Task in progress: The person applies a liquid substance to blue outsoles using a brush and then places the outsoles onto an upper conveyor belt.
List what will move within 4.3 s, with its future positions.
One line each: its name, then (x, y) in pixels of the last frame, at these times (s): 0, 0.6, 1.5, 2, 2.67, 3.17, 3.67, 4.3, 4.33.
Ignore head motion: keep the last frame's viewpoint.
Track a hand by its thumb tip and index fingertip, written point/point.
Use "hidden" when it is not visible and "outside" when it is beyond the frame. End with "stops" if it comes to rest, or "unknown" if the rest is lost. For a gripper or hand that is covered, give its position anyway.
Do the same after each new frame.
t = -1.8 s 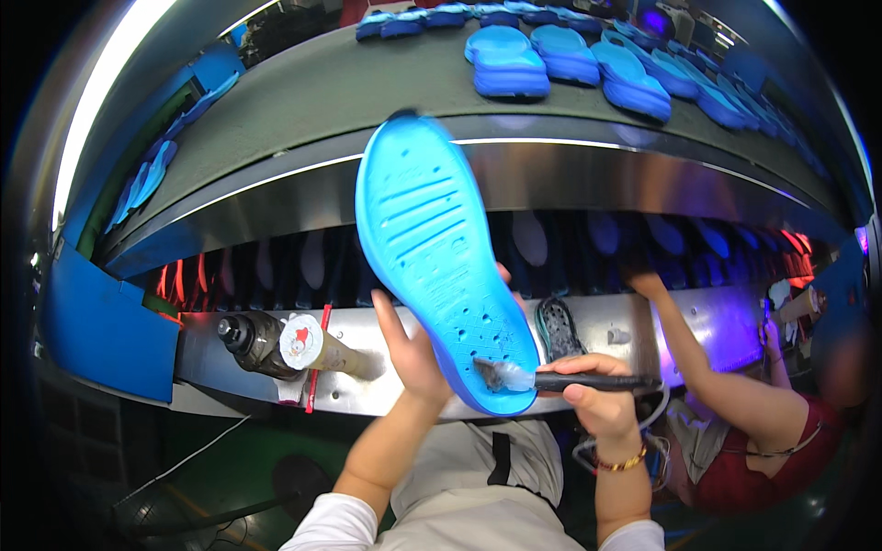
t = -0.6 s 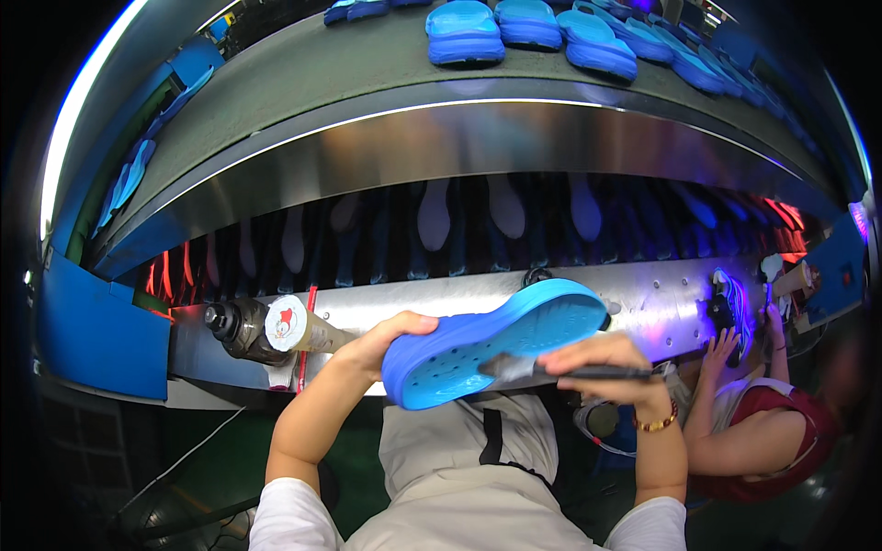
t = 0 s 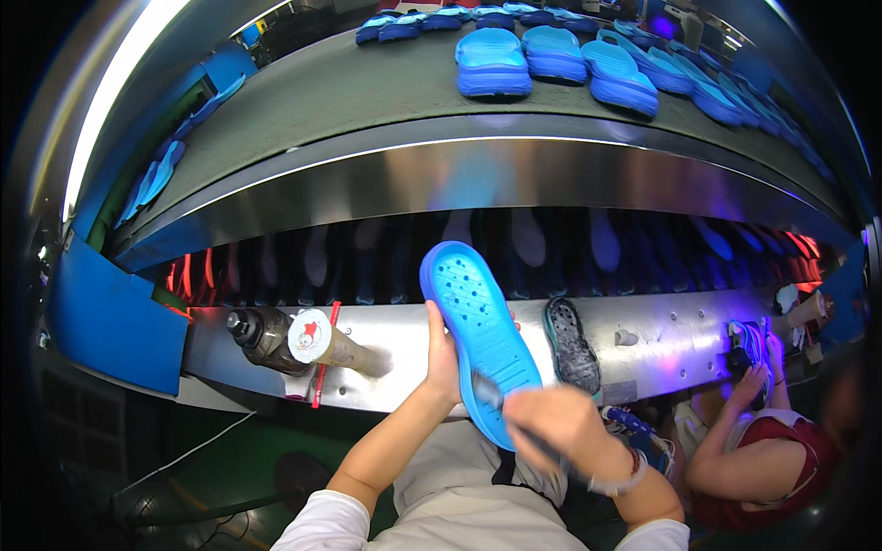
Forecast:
blue outsole: (482, 342) (453, 312) (492, 231) (528, 240) (529, 362) (534, 335) (253, 195) (179, 146) (179, 146)
blue outsole: (492, 62) (492, 62) (492, 62) (492, 62) (492, 62) (492, 62) (492, 62) (410, 35) (409, 37)
black-handled brush: (524, 428) (550, 432) (555, 385) (558, 434) (605, 403) (629, 301) (627, 345) (616, 368) (615, 371)
left hand: (425, 301)/(499, 300) (373, 287)/(469, 265) (414, 292)/(483, 268) (444, 259)/(507, 255) (499, 330)/(522, 352) (491, 330)/(527, 339) (182, 267)/(221, 222) (441, 100)/(421, 70) (437, 100)/(419, 76)
right hand: (520, 426)/(515, 415) (530, 438)/(520, 421) (544, 401)/(541, 375) (526, 445)/(515, 429) (596, 415)/(568, 404) (607, 308)/(602, 298) (650, 348)/(625, 343) (625, 354)/(619, 343) (623, 356)/(617, 345)

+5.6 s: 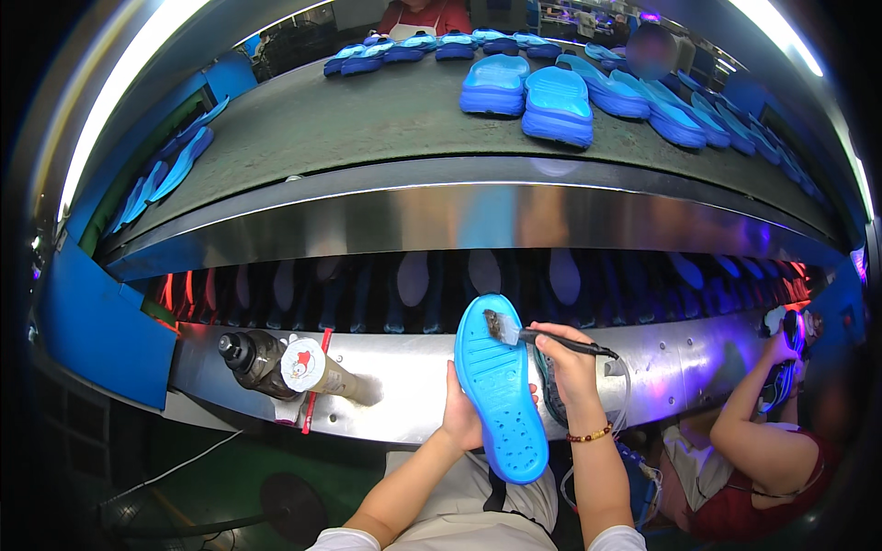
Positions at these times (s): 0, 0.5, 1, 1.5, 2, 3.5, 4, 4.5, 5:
blue outsole: (500, 388) (477, 373) (500, 393) (494, 394) (505, 396) (491, 396) (506, 375) (503, 354) (442, 327)
black-handled brush: (549, 339) (541, 425) (554, 363) (557, 412) (537, 415) (541, 406) (553, 397) (576, 384) (582, 407)
left hand: (448, 360)/(520, 361) (422, 343)/(496, 348) (446, 356)/(523, 367) (430, 364)/(503, 362) (448, 363)/(517, 364) (434, 361)/(501, 360) (448, 341)/(514, 343) (429, 329)/(521, 326) (369, 332)/(469, 293)
right hand: (538, 341)/(535, 328) (526, 433)/(519, 417) (532, 378)/(525, 364) (534, 425)/(525, 407) (534, 419)/(529, 398) (521, 413)/(523, 388) (533, 407)/(530, 385) (548, 416)/(546, 391) (550, 431)/(547, 415)

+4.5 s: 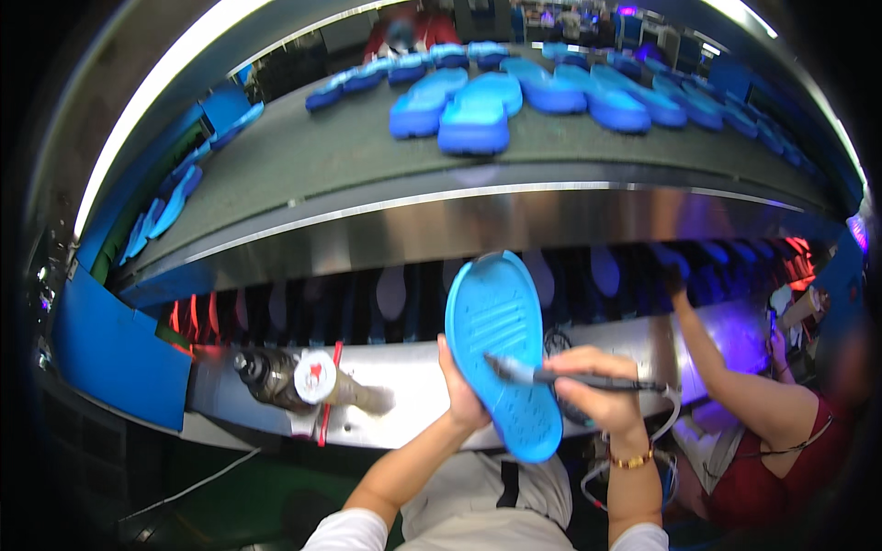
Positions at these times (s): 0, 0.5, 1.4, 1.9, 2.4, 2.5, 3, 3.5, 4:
blue outsole: (503, 355) (444, 335) (533, 322) (523, 409) (492, 396) (470, 376) (466, 381) (441, 354) (461, 300)
black-handled brush: (572, 377) (580, 399) (573, 433) (602, 441) (601, 437) (599, 440) (550, 461) (553, 468) (552, 420)
left hand: (427, 336)/(516, 327) (370, 342)/(462, 299) (452, 361)/(501, 339) (493, 387)/(521, 398) (425, 361)/(462, 367) (410, 345)/(462, 348) (411, 345)/(488, 337) (368, 336)/(454, 307) (398, 358)/(466, 326)
right hand: (547, 411)/(542, 387) (551, 426)/(546, 410) (547, 456)/(537, 438) (584, 451)/(565, 443) (580, 448)/(571, 434) (575, 446)/(568, 429) (532, 459)/(524, 445) (533, 469)/(521, 455) (535, 450)/(531, 433)

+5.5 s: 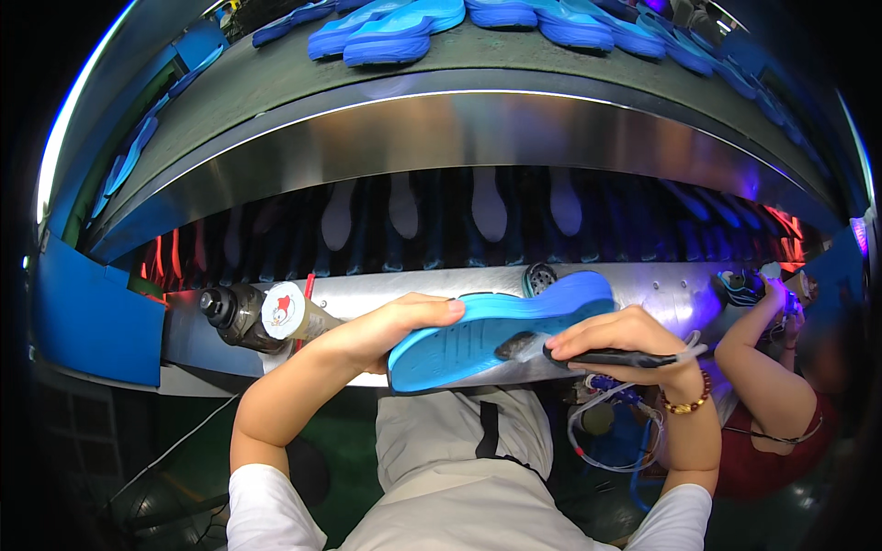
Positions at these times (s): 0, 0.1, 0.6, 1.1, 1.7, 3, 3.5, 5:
blue outsole: (496, 333) (491, 327) (491, 309) (142, 140) (135, 147) stops
blue outsole: (350, 29) (350, 29) (350, 29) (350, 29) (298, 94) (464, 327) (460, 309) (526, 307)
black-handled brush: (586, 354) (596, 365) (574, 286) (592, 318) (601, 328) (539, 316) (529, 370) (543, 410)
left hand: (468, 305)/(488, 324) (458, 305)/(477, 320) (439, 304)/(479, 309) (117, 212)/(142, 162) (249, 110)/(244, 114) (405, 301)/(484, 301) (390, 289)/(481, 279) (459, 297)/(497, 310)
right hand: (578, 377)/(562, 363) (576, 375)/(564, 357) (568, 287)/(568, 271) (598, 318)/(585, 309) (595, 330)/(588, 312) (516, 333)/(509, 315) (513, 373)/(503, 350) (529, 414)/(517, 403)

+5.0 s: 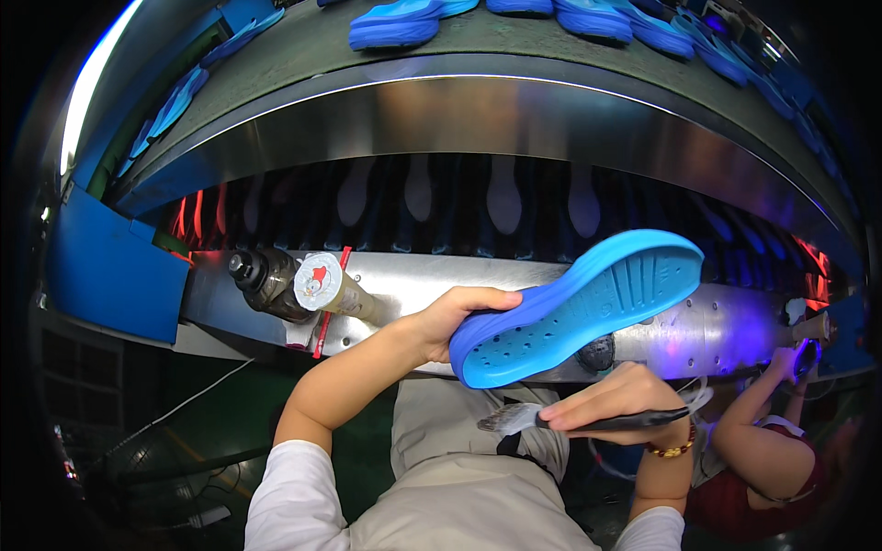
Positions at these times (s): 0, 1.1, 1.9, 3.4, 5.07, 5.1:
blue outsole: (576, 310) (519, 309) (478, 266) (571, 349) (188, 93) (188, 93)
blue outsole: (409, 19) (409, 19) (409, 19) (409, 19) outside outside
black-handled brush: (586, 419) (598, 327) (579, 425) (605, 411) (628, 342) (630, 342)
left hand: (515, 291)/(547, 310) (459, 249)/(541, 259) (398, 219)/(499, 208) (550, 314)/(564, 333) (332, 42)/(323, 38) (335, 44)/(324, 41)
right hand: (570, 422)/(561, 409) (575, 337)/(574, 317) (564, 420)/(557, 404) (593, 433)/(574, 421) (638, 342)/(627, 328) (640, 343)/(629, 329)

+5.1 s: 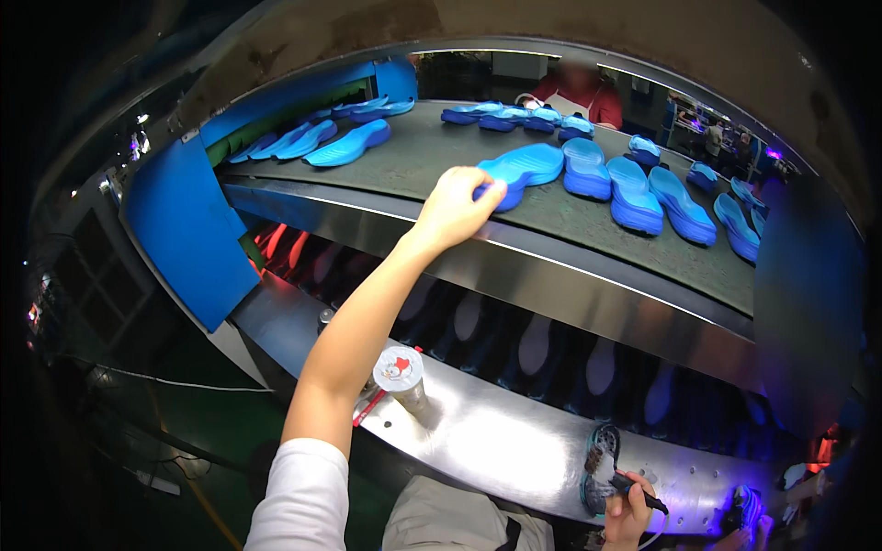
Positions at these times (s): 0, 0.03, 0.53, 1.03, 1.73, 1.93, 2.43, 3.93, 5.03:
blue outsole: (518, 171) (519, 172) (465, 356) (565, 460) (562, 446) (560, 431) (560, 395) (555, 457) (560, 401)
black-handled brush: (630, 486) (631, 486) (630, 477) (619, 430) (606, 480) (595, 503) (587, 515) (612, 513) (574, 528)
left hand: (498, 193)/(489, 181) (500, 196)/(490, 186) (386, 371)/(442, 357) (524, 422)/(579, 443) (517, 404)/(573, 422) (512, 393)/(576, 414) (477, 362)/(564, 373) (524, 411)/(535, 434) (497, 345)/(572, 364)
right hand: (638, 487)/(632, 476) (640, 488)/(634, 476) (628, 481)/(633, 467) (601, 429)/(606, 418) (583, 487)/(583, 470) (575, 501)/(578, 484) (571, 520)/(575, 503) (599, 518)/(598, 502) (563, 531)/(564, 515)

